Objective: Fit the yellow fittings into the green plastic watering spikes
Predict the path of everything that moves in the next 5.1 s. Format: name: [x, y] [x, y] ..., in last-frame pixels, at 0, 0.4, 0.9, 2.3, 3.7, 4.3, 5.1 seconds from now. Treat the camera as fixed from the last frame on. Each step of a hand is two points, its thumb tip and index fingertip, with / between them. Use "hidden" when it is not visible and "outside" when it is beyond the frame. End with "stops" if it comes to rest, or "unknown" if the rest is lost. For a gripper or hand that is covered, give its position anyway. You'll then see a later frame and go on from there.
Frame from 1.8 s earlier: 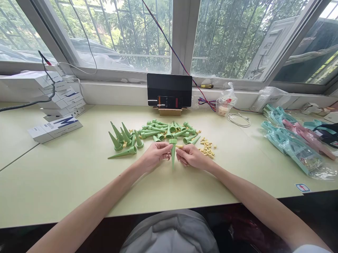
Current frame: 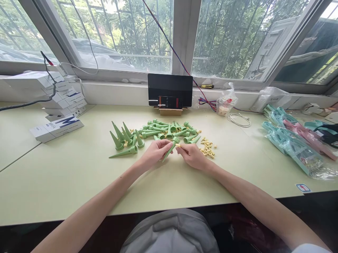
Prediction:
green plastic watering spike: [172, 147] [174, 145] [176, 143] [180, 147] [182, 147] [181, 151] [182, 150]
left hand: [176, 143]/[175, 150] [176, 147]/[177, 146] [175, 146]/[177, 145] [178, 149]/[175, 152] [179, 152]/[177, 153] [180, 152]/[178, 158] [178, 149]/[178, 153]
right hand: [177, 148]/[180, 156] [177, 146]/[180, 155] [175, 148]/[177, 139] [173, 153]/[177, 146] [173, 153]/[180, 147] [173, 155]/[180, 151] [175, 152]/[180, 150]

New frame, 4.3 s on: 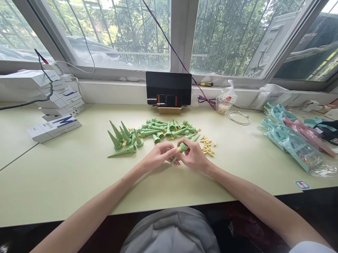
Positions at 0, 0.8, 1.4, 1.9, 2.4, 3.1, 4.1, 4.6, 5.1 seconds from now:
left hand: [179, 151]/[177, 157] [178, 148]/[177, 152] [178, 148]/[177, 154] [180, 150]/[178, 154] [180, 150]/[177, 150] stops

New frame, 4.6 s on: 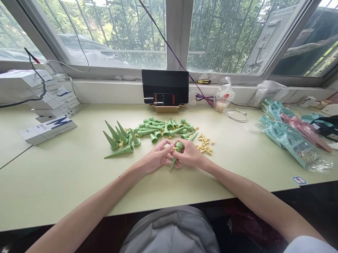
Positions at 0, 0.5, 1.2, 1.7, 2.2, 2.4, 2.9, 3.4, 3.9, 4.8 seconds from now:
green plastic watering spike: [177, 152] [177, 151] [172, 149] [175, 145] [176, 145] [176, 145] [177, 143] [176, 145] stops
left hand: [176, 147]/[173, 147] [175, 146]/[173, 148] [173, 142]/[170, 147] [173, 143]/[170, 146] [173, 143]/[169, 147] [173, 144]/[169, 147] [172, 142]/[171, 145] [172, 143]/[169, 151] [172, 142]/[170, 150] [170, 139]/[170, 147]
right hand: [172, 153]/[174, 151] [174, 154]/[175, 151] [170, 152]/[169, 146] [173, 148]/[172, 143] [171, 150]/[171, 144] [171, 150]/[172, 144] [172, 147]/[173, 143] [172, 147]/[173, 148] [172, 147]/[173, 148] [172, 145]/[181, 150]

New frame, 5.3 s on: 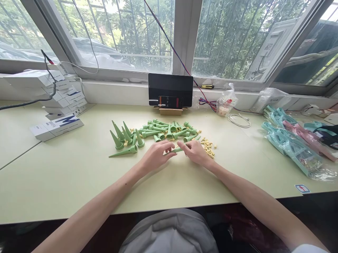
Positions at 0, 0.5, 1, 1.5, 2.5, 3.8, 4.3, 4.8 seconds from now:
green plastic watering spike: [178, 150] [172, 146] [171, 153] stops
left hand: [176, 153]/[173, 154] [173, 148]/[172, 145] [171, 146]/[171, 145] [169, 146]/[171, 147] [173, 147]/[170, 152] [173, 145]/[174, 147] [173, 144]/[172, 148] [175, 147]/[174, 150]
right hand: [177, 142]/[191, 154] [188, 133]/[192, 152] [183, 138]/[188, 150] [182, 146]/[173, 136] [182, 145]/[175, 142] [178, 147]/[175, 144] stops

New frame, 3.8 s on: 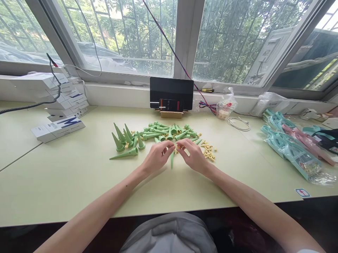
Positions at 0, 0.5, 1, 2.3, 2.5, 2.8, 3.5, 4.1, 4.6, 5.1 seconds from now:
small yellow fitting: [176, 146] [177, 147] [177, 147] [176, 147] [176, 147] [177, 147] [179, 145] [182, 141] stops
left hand: [174, 147]/[174, 150] [174, 147]/[173, 151] [175, 149]/[175, 153] [173, 147]/[173, 151] [173, 147]/[172, 152] [174, 147]/[171, 153] [173, 146]/[166, 155] [173, 146]/[167, 155] [173, 150]/[173, 142] [175, 154]/[176, 143]
right hand: [179, 149]/[175, 146] [177, 149]/[177, 148] [179, 147]/[176, 148] [177, 150]/[175, 149] [177, 151]/[175, 149] [177, 150]/[177, 149] [182, 143]/[179, 148] [184, 140]/[183, 142] stops

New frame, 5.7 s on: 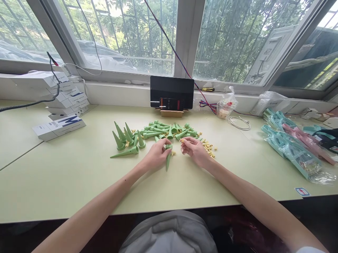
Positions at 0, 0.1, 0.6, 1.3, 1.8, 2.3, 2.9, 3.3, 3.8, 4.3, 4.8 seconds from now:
green plastic watering spike: [168, 155] [169, 155] [169, 152] [169, 146] [169, 146] [169, 147] [170, 148] stops
left hand: [171, 148]/[171, 146] [172, 147]/[170, 147] [174, 143]/[170, 144] [171, 143]/[172, 141] [171, 143]/[173, 141] [170, 141]/[171, 138] [171, 141]/[171, 139] stops
right hand: [184, 140]/[182, 142] [184, 140]/[183, 143] [183, 140]/[183, 143] [184, 140]/[182, 141] [184, 140]/[182, 141] [183, 141]/[182, 142] [181, 143]/[180, 143] [180, 145]/[179, 144] stops

